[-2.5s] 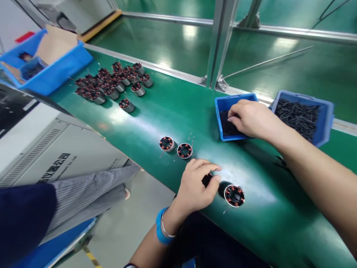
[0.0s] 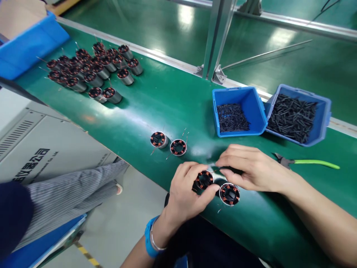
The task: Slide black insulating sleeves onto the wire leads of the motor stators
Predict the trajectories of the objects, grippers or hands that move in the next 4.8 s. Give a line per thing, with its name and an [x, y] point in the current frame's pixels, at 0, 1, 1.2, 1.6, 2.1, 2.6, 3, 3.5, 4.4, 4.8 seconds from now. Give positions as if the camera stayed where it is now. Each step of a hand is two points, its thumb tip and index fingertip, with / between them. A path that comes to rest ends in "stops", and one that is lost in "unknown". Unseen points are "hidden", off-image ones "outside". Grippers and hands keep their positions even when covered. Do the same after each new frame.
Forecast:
motor stator with copper windings: [204, 181] [207, 183] [215, 183] stops
motor stator with copper windings: [178, 147] [178, 147] [178, 147] [195, 156] [197, 164] stops
left hand: [215, 183]/[209, 168] [221, 194]/[211, 170] [213, 185]/[203, 166] [179, 157]/[193, 155] [197, 167]/[209, 154] [206, 164]/[210, 156] stops
right hand: [224, 170]/[217, 169] [223, 182]/[213, 181] [233, 124]/[227, 119] [228, 120]/[228, 121] [225, 148]/[221, 152] [224, 153]/[217, 157] [222, 152]/[215, 158] [224, 153]/[215, 158] stops

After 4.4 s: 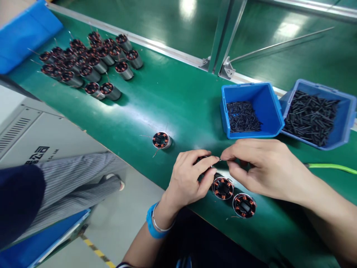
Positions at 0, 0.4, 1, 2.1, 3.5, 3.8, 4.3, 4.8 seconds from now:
motor stator with copper windings: [202, 168] [202, 169] [202, 169] [204, 170] [210, 171] stops
motor stator with copper windings: [161, 140] [161, 140] [161, 140] [161, 140] [161, 140] [174, 145] [201, 152] [189, 145]
left hand: [214, 167]/[218, 159] [213, 167]/[218, 160] [213, 168]/[218, 159] [213, 168]/[217, 162] [184, 166]/[178, 154] [173, 152]/[169, 136] [203, 156]/[204, 141] [184, 141]/[186, 133]
right hand: [236, 160]/[223, 163] [235, 160]/[224, 164] [235, 159]/[223, 163] [221, 162]/[217, 162] [240, 115]/[235, 109] [233, 119]/[232, 120] [234, 119]/[234, 122] [244, 115]/[232, 117]

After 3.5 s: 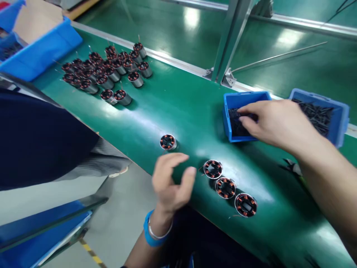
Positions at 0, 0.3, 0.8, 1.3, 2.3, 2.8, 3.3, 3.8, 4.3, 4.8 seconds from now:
motor stator with copper windings: [168, 142] [180, 146] [205, 153] [194, 147] [198, 158] stops
left hand: [190, 165]/[185, 153] [179, 153]/[176, 137] [207, 156]/[208, 143] [190, 142]/[191, 135] [208, 155]/[211, 155] [204, 164]/[199, 150] [204, 167]/[197, 147] [204, 168]/[195, 149] stops
right hand: [241, 119]/[236, 114] [235, 124]/[234, 124] [236, 123]/[236, 126] [244, 119]/[234, 121] [220, 151]/[212, 141] [217, 151]/[211, 150] [204, 155]/[204, 156] [206, 156]/[204, 156] [208, 157]/[204, 158] [206, 153]/[206, 155]

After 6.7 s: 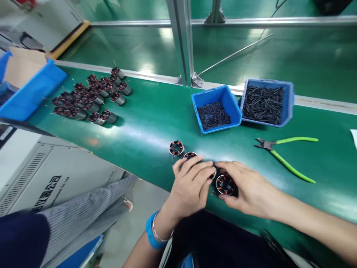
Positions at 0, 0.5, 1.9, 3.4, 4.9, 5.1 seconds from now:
motor stator with copper windings: [225, 185] [233, 181] [239, 184] stops
black insulating sleeve: hidden hidden hidden [245, 166] hidden [234, 169]
left hand: [206, 179]/[215, 171] [235, 188]/[231, 170] [241, 170]/[242, 168] [239, 170]/[237, 170] [235, 173]/[233, 165] [230, 174]/[232, 173]
right hand: [226, 193]/[218, 167] [228, 175]/[224, 161] [256, 127]/[253, 119] [250, 162]/[254, 163] [241, 162]/[229, 152] [251, 110]/[247, 107]

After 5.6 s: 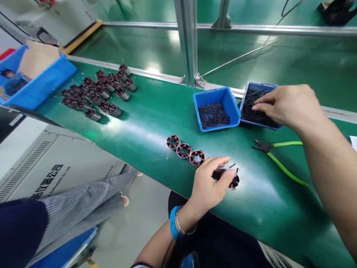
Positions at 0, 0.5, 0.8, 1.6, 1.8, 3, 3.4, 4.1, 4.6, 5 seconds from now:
left hand: [231, 169]/[233, 162] [225, 169]/[229, 170] [225, 169]/[230, 171] [230, 184]/[224, 168] [229, 184]/[225, 169] [197, 164]/[202, 162] [190, 171]/[185, 163] [202, 168]/[197, 154] [201, 167]/[197, 156] [188, 161]/[187, 154]
right hand: [252, 104]/[258, 103] [229, 162]/[216, 157] [228, 162]/[214, 153] [234, 165]/[221, 152] [239, 166]/[222, 154] [207, 162]/[200, 153] [223, 102]/[220, 102] [210, 151]/[212, 156] [211, 159]/[211, 163] [200, 154]/[201, 155]

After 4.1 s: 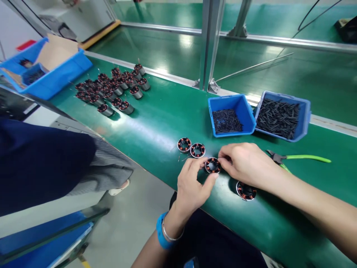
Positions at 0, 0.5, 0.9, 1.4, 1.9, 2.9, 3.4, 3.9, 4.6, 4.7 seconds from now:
motor stator with copper windings: [212, 166] [211, 165] [212, 165] [216, 174] stops
left hand: [213, 173]/[209, 158] [212, 172]/[209, 160] [199, 165]/[199, 157] [220, 178]/[206, 156] [204, 176]/[210, 173] [218, 164]/[222, 164] [214, 165]/[214, 163] stops
right hand: [222, 157]/[224, 162] [223, 164]/[222, 169] [212, 158]/[212, 159] [212, 166]/[209, 171] [260, 115]/[261, 112] [224, 154]/[224, 156] [223, 158]/[220, 156] [219, 158]/[216, 156] [218, 158]/[216, 156] [217, 159]/[214, 159]

